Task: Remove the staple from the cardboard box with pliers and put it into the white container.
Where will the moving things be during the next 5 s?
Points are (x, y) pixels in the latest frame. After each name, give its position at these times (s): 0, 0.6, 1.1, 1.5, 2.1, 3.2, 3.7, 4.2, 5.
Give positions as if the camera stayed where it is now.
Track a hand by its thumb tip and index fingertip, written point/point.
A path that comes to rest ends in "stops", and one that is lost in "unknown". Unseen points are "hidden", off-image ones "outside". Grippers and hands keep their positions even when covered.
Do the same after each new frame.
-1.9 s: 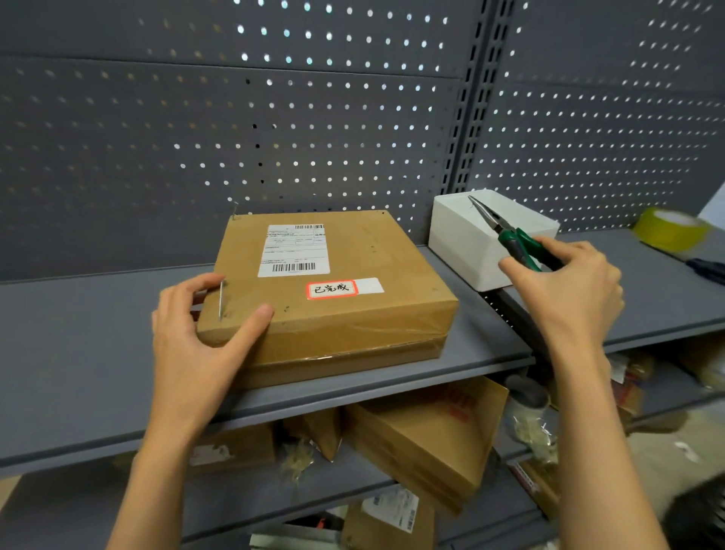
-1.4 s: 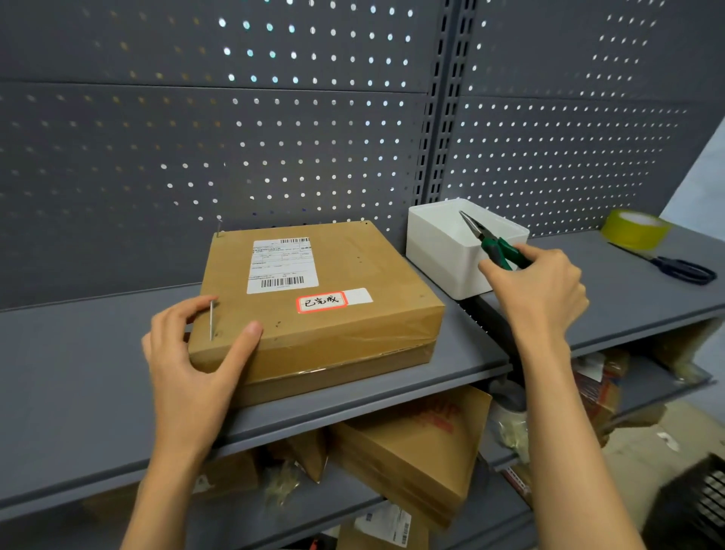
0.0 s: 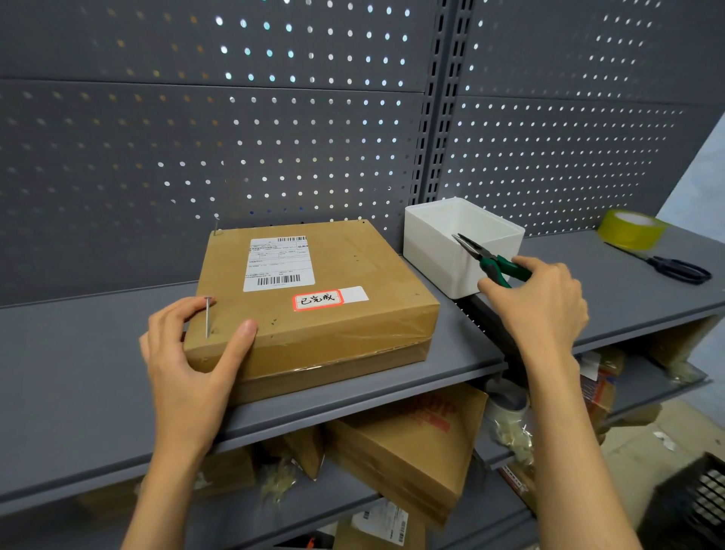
green-handled needle-nose pliers: (492, 263) (467, 270) (451, 284) (415, 270) (273, 335) (248, 346) (259, 327) (411, 261) (510, 238)
thin metal nail (staple): (207, 316) (207, 316) (207, 316) (207, 316) (207, 316) (202, 311) (216, 285) (367, 218) (473, 229)
left hand: (249, 327)/(218, 295) (249, 327)/(218, 295) (248, 327)/(219, 296) (246, 328)/(216, 296) (251, 335)/(210, 292) (242, 343)/(206, 299) (234, 337)/(207, 299) (277, 305)/(266, 294) (365, 271)/(350, 277)
right hand: (485, 275)/(514, 254) (460, 279)/(487, 258) (441, 290)/(469, 272) (407, 284)/(429, 258) (279, 355)/(298, 309) (262, 369)/(281, 352) (269, 349)/(286, 322) (408, 275)/(422, 261) (500, 246)/(526, 236)

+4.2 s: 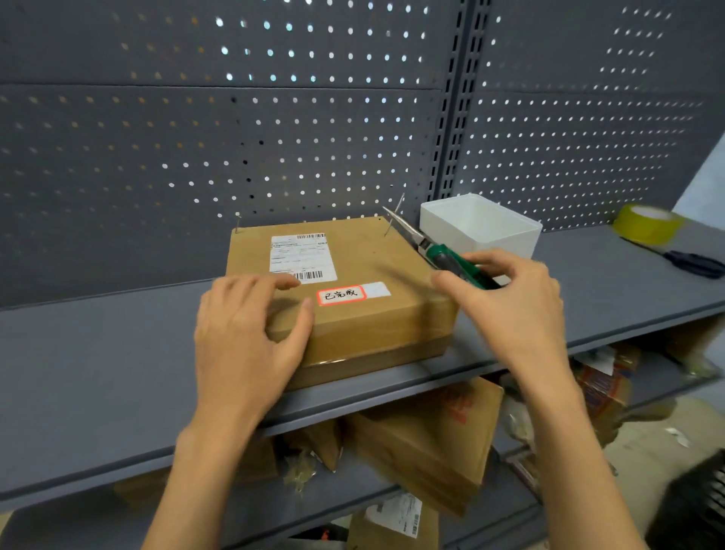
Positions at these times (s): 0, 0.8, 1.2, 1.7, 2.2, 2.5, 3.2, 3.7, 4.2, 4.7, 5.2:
green-handled needle-nose pliers: (442, 256) (540, 230) (525, 231) (486, 290) (470, 316) (470, 316) (534, 340) stops
cardboard box with shipping label and red sticker: (340, 293) (340, 293) (340, 293) (340, 293) (340, 293) (340, 293) (331, 290) (312, 191) (335, 170) (318, 277) (329, 294)
thin metal nail (staple): (394, 214) (489, 226) hidden hidden hidden hidden hidden hidden hidden hidden hidden
left hand: (308, 300)/(295, 289) (390, 267)/(375, 272) (381, 268)/(367, 275) (343, 279)/(334, 286) (297, 293)/(287, 301) (280, 281)/(265, 262) (246, 286)/(265, 289) (245, 255)/(215, 244) (82, 229)/(175, 229) (207, 271)/(232, 269) (236, 277)/(263, 279)
right hand: (434, 270)/(447, 256) (520, 241)/(545, 231) (507, 247)/(537, 229) (464, 301)/(497, 281) (455, 314)/(487, 302) (453, 316)/(482, 291) (429, 274)/(430, 267) (407, 245)/(479, 211) (430, 252)/(426, 208) (432, 239)/(404, 248) (431, 263)/(408, 268)

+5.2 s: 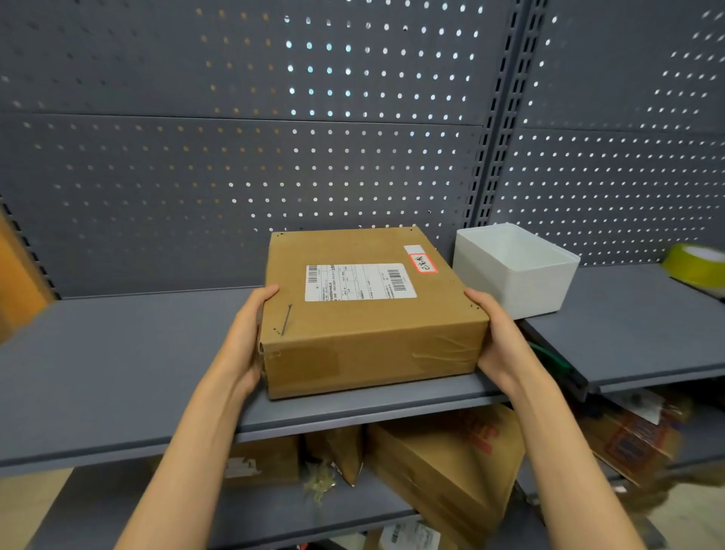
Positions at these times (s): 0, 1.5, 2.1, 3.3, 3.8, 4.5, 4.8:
green-handled needle-nose pliers: (544, 353) (499, 345) (488, 290) (339, 347) (340, 353) (357, 323) (375, 319)
thin metal nail (staple): (285, 319) (285, 319) (285, 319) (290, 317) (292, 313) (324, 262) (342, 262)
right hand: (463, 286)/(440, 290) (486, 347)/(524, 334) (479, 304)/(496, 275) (349, 366)/(354, 353) (348, 376)/(350, 363) (369, 335)/(366, 327) (380, 327)/(384, 320)

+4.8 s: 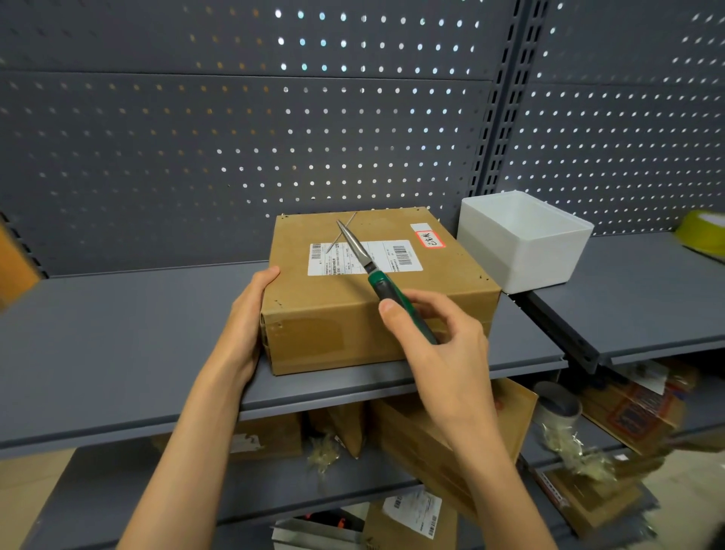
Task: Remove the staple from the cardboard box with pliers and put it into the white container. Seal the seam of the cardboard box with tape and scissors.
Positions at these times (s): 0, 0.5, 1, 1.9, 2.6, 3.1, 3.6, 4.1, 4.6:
green-handled needle-nose pliers: (382, 284) (514, 238) (553, 243) (549, 253) (516, 295) (511, 311) (509, 313) (515, 311) (516, 318)
thin metal nail (staple): (341, 232) (484, 191) (530, 210) hidden hidden hidden hidden hidden hidden
left hand: (276, 264)/(296, 273) (276, 262)/(298, 270) (277, 262)/(298, 269) (277, 264)/(298, 271) (275, 263)/(297, 270) (276, 262)/(297, 268) (276, 264)/(298, 271) (261, 261)/(254, 247) (414, 231)/(404, 223)
right hand: (384, 300)/(388, 293) (510, 249)/(522, 248) (547, 249)/(577, 250) (539, 265)/(582, 255) (506, 301)/(540, 285) (498, 319)/(536, 302) (492, 324)/(529, 301) (505, 313)/(528, 300) (546, 302)/(555, 302)

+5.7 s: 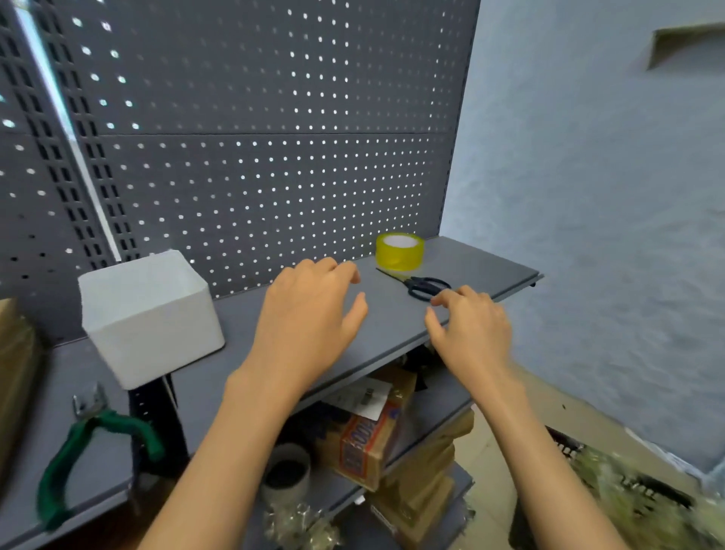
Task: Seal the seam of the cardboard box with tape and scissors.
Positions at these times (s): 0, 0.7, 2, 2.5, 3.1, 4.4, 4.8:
yellow tape roll: (400, 251) (405, 250) (352, 204) (191, 200) hidden outside outside
dark-handled scissors: (419, 286) (417, 283) (412, 268) (309, 250) outside outside outside
left hand: (364, 282)/(358, 265) (405, 239)/(403, 228) (399, 207)/(386, 193) (272, 224)/(254, 206) unknown
right hand: (432, 302)/(433, 293) (425, 275)/(430, 271) (421, 265)/(419, 263) (318, 260)/(314, 256) outside outside outside

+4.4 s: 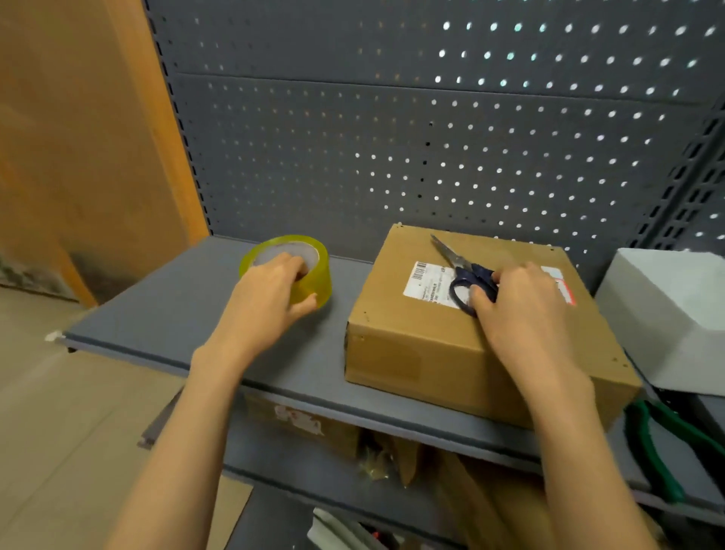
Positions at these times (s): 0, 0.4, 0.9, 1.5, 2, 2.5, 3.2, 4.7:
yellow tape roll: (285, 273) (291, 286) (263, 294) (257, 291) (248, 301) (254, 306) (273, 308) (253, 308)
dark-handled scissors: (469, 276) (459, 275) (451, 285) stops
left hand: (315, 287)/(302, 273) (311, 296)/(300, 283) (271, 294)/(269, 290) (250, 304)/(258, 290) (247, 328)/(262, 289) (290, 333)/(288, 275) (296, 362)/(295, 337) (297, 326)/(300, 282)
right hand: (475, 279)/(489, 289) (475, 267)/(488, 275) (276, 254)/(295, 226) (249, 258)/(272, 233) (225, 285)/(243, 245) (242, 274)/(263, 267) (274, 275)/(276, 276) (267, 273)/(258, 270)

